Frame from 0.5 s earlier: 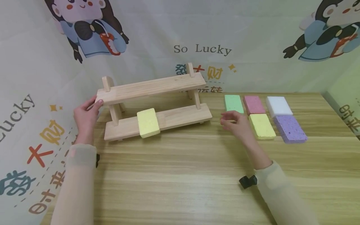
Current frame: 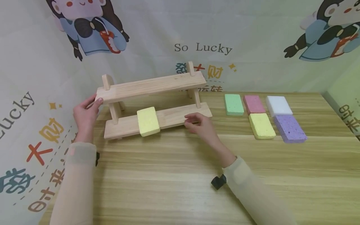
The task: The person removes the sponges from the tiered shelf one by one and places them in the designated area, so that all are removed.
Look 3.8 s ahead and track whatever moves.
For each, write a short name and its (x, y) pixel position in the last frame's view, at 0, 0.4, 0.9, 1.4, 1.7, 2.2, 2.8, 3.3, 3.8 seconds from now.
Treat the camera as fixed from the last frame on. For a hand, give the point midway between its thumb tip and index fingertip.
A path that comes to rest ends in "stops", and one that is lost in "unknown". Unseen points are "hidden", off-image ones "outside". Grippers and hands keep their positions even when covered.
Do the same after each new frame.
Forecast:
yellow sponge: (148, 121) (148, 121) (148, 121) (152, 122) (160, 120) (182, 116) (206, 113) (220, 117) (228, 125)
right hand: (181, 120) (163, 121) (154, 121) (159, 122) (167, 121) (187, 119) (209, 117) (222, 119) (228, 124)

